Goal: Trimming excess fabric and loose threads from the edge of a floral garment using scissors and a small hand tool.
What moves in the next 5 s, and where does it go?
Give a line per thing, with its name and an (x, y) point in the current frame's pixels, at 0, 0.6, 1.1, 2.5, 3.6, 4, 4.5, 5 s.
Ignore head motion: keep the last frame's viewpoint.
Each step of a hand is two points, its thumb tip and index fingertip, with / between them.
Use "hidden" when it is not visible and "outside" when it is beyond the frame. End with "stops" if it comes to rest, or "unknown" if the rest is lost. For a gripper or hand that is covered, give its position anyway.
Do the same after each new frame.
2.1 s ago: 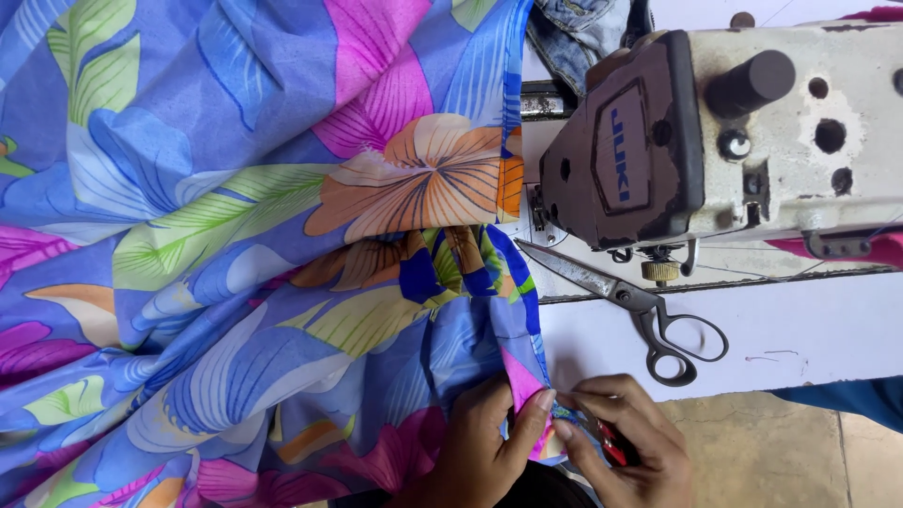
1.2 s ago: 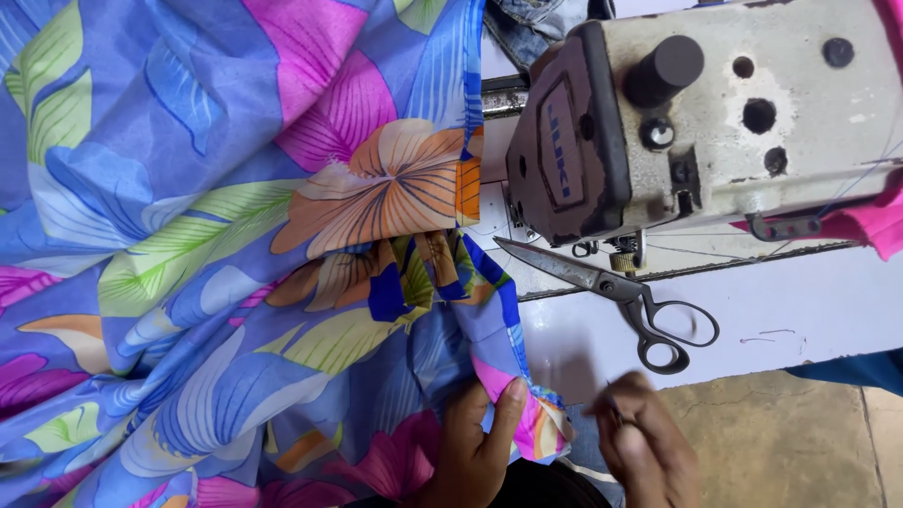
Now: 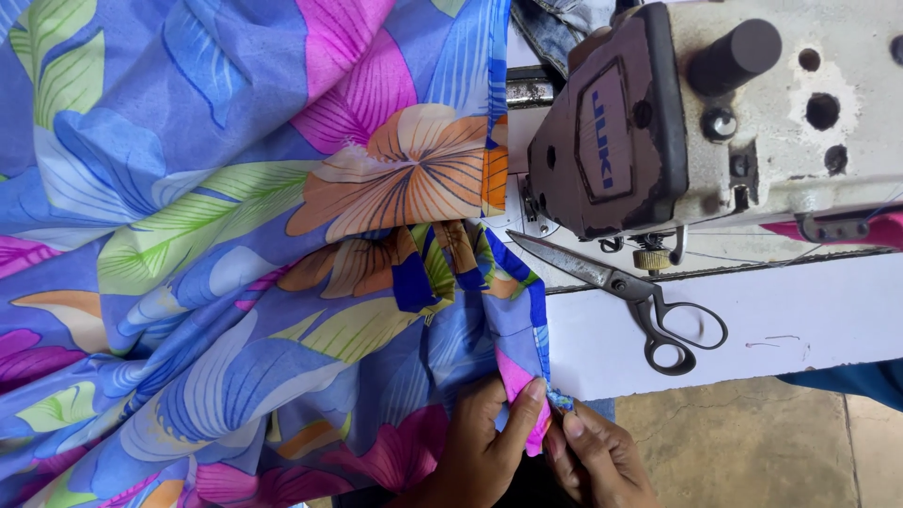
red-handled thread snips: (569, 440) (577, 449) (665, 414) (576, 451) (577, 450) (566, 450) (565, 447) (657, 425)
left hand: (536, 386)/(535, 417) (548, 393)/(537, 428) (549, 399)/(548, 411) (533, 400)/(542, 416) (546, 405)/(546, 432) (547, 406)/(547, 430) (546, 401)/(533, 435) (532, 389)/(518, 415)
right hand: (565, 414)/(560, 451) (572, 419)/(572, 466) (664, 441)/(645, 440) (567, 453)/(564, 441) (578, 438)/(569, 486) (568, 433)/(560, 466) (566, 426)/(568, 473) (637, 437)/(622, 404)

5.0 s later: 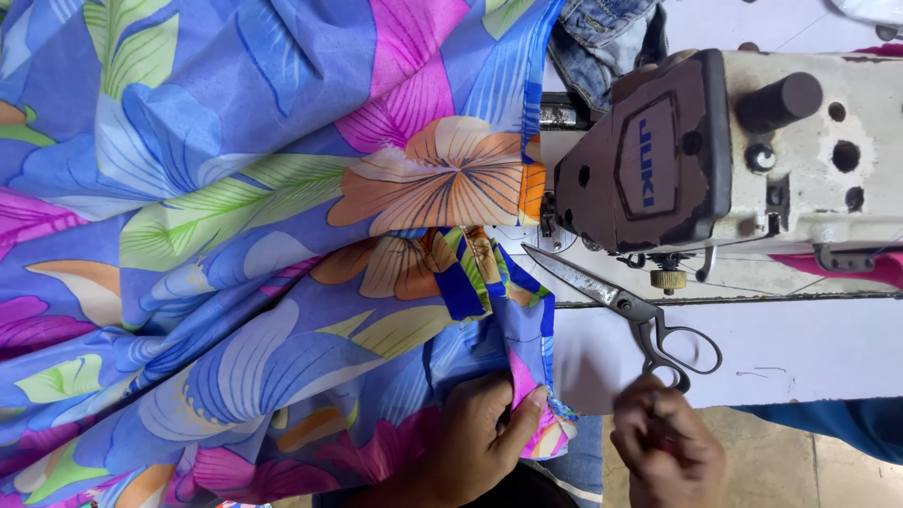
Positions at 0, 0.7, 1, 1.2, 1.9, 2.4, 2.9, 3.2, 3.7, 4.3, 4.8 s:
red-handled thread snips: (660, 437) (593, 405) (632, 415) (585, 450) (578, 450) (577, 450) (584, 446) (580, 449) (592, 446) (585, 411) (581, 399)
left hand: (542, 395)/(524, 421) (549, 424)/(553, 430) (537, 405)/(540, 414) (542, 409)/(547, 394) (558, 419)/(553, 442) (555, 419)/(538, 448) (564, 408)/(554, 423) (563, 413)/(554, 427) (552, 397)/(527, 422) (545, 400)/(529, 400) (550, 389)/(547, 387)
right hand: (642, 447)/(626, 416) (563, 406)/(562, 422) (627, 432)/(597, 424) (615, 443)/(579, 478) (582, 429)/(564, 480) (583, 430)/(580, 493) (592, 426)/(575, 475) (588, 423)/(570, 472) (591, 419)/(578, 457) (553, 401)/(546, 389) (557, 387)/(556, 398)

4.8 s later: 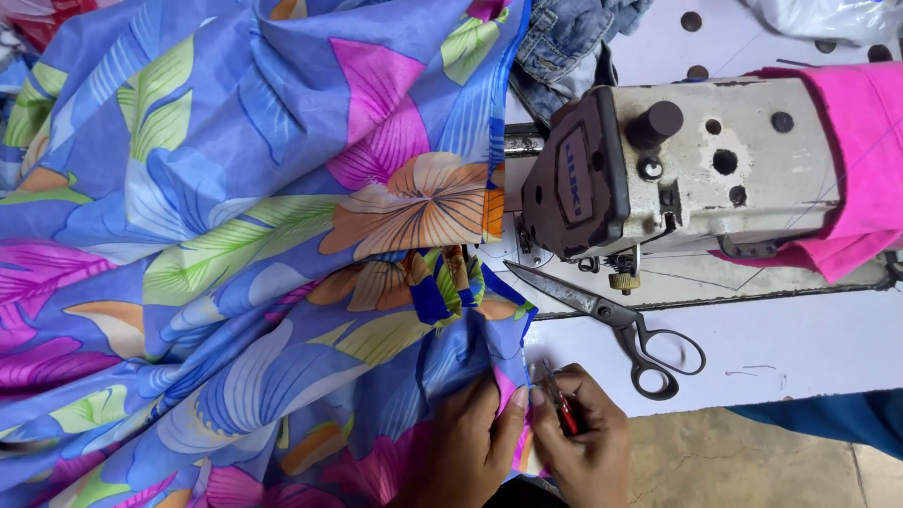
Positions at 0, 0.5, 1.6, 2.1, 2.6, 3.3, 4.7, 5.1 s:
blue floral garment: (296, 268) (301, 265) (304, 273) (311, 279) (316, 279) (304, 282) (297, 268) (302, 268)
red-handled thread snips: (559, 404) (596, 399) (546, 430) (549, 431) (547, 429) (595, 424) (549, 441) (548, 442)
left hand: (522, 393)/(523, 393) (516, 384)/(522, 394) (512, 389)/(512, 405) (518, 386)/(508, 419) (520, 389)/(503, 424) (516, 399)/(505, 422) (513, 409)/(516, 426) (518, 408)/(526, 450)
right hand: (536, 393)/(536, 404) (574, 413)/(569, 409) (548, 414)/(541, 463) (553, 420)/(540, 452) (545, 413)/(543, 452) (557, 418)/(565, 402) (560, 428)/(532, 475) (550, 421)/(533, 478)

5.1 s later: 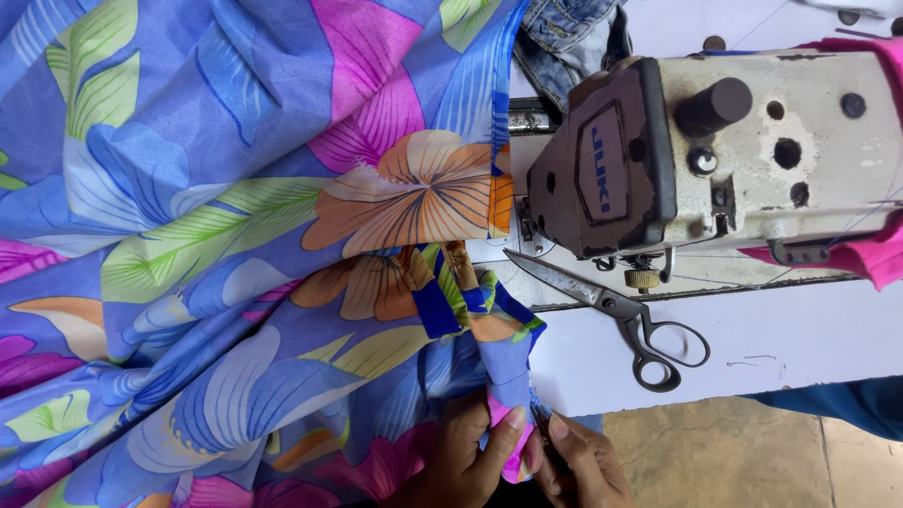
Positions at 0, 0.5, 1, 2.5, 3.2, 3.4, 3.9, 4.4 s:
red-handled thread snips: (549, 442) (553, 443) (550, 441) (721, 403) (581, 417) (575, 420) (573, 443) (565, 443)
left hand: (522, 414)/(530, 456) (517, 418)/(522, 422) (528, 385)/(534, 458) (532, 413)/(482, 451) (538, 433)/(516, 444) (532, 439)/(520, 446) (525, 418)/(506, 451) (532, 424)/(511, 458)
right hand: (551, 420)/(533, 478) (553, 430)/(550, 490) (552, 429)/(544, 475) (722, 406)/(681, 434) (557, 408)/(557, 408) (548, 409)/(545, 413) (576, 421)/(564, 484) (566, 412)/(563, 476)

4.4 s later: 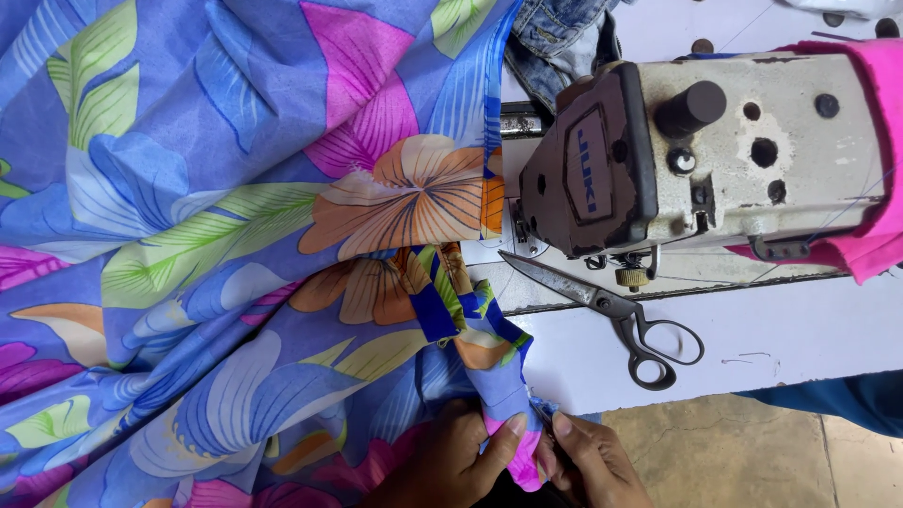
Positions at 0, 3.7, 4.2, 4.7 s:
blue floral garment: (277, 267) hidden hidden (371, 156)
red-handled thread snips: (556, 443) hidden hidden (632, 492)

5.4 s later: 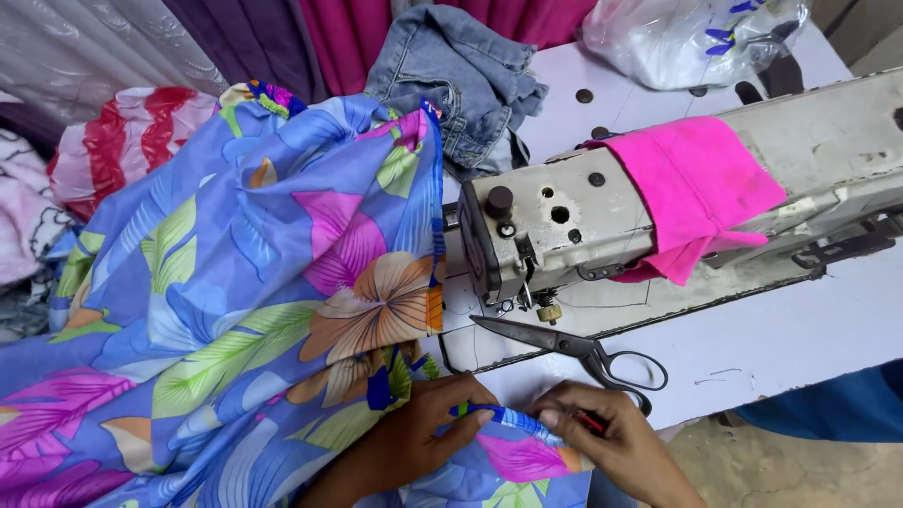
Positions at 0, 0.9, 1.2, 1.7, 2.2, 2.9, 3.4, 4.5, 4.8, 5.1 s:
red-handled thread snips: (583, 419) (561, 425) (563, 425) (569, 412) (568, 404) (568, 410) (582, 410) (562, 413) (565, 413) (551, 443)
left hand: (488, 415)/(492, 418) (514, 404)/(493, 426) (515, 415)/(514, 414) (504, 404)/(523, 400) (523, 427)/(520, 415) (509, 418)/(517, 392) (497, 412)/(509, 403) (505, 416)/(509, 401) (518, 428)/(507, 425) (504, 440)/(506, 435)
right hand: (542, 415)/(527, 420) (521, 427)/(527, 423) (527, 431)/(533, 432) (525, 429)/(533, 417) (535, 424)/(550, 432) (522, 419)/(514, 382) (547, 407)/(550, 418) (537, 411)/(544, 417) (542, 416)/(549, 433) (549, 436)/(537, 438)

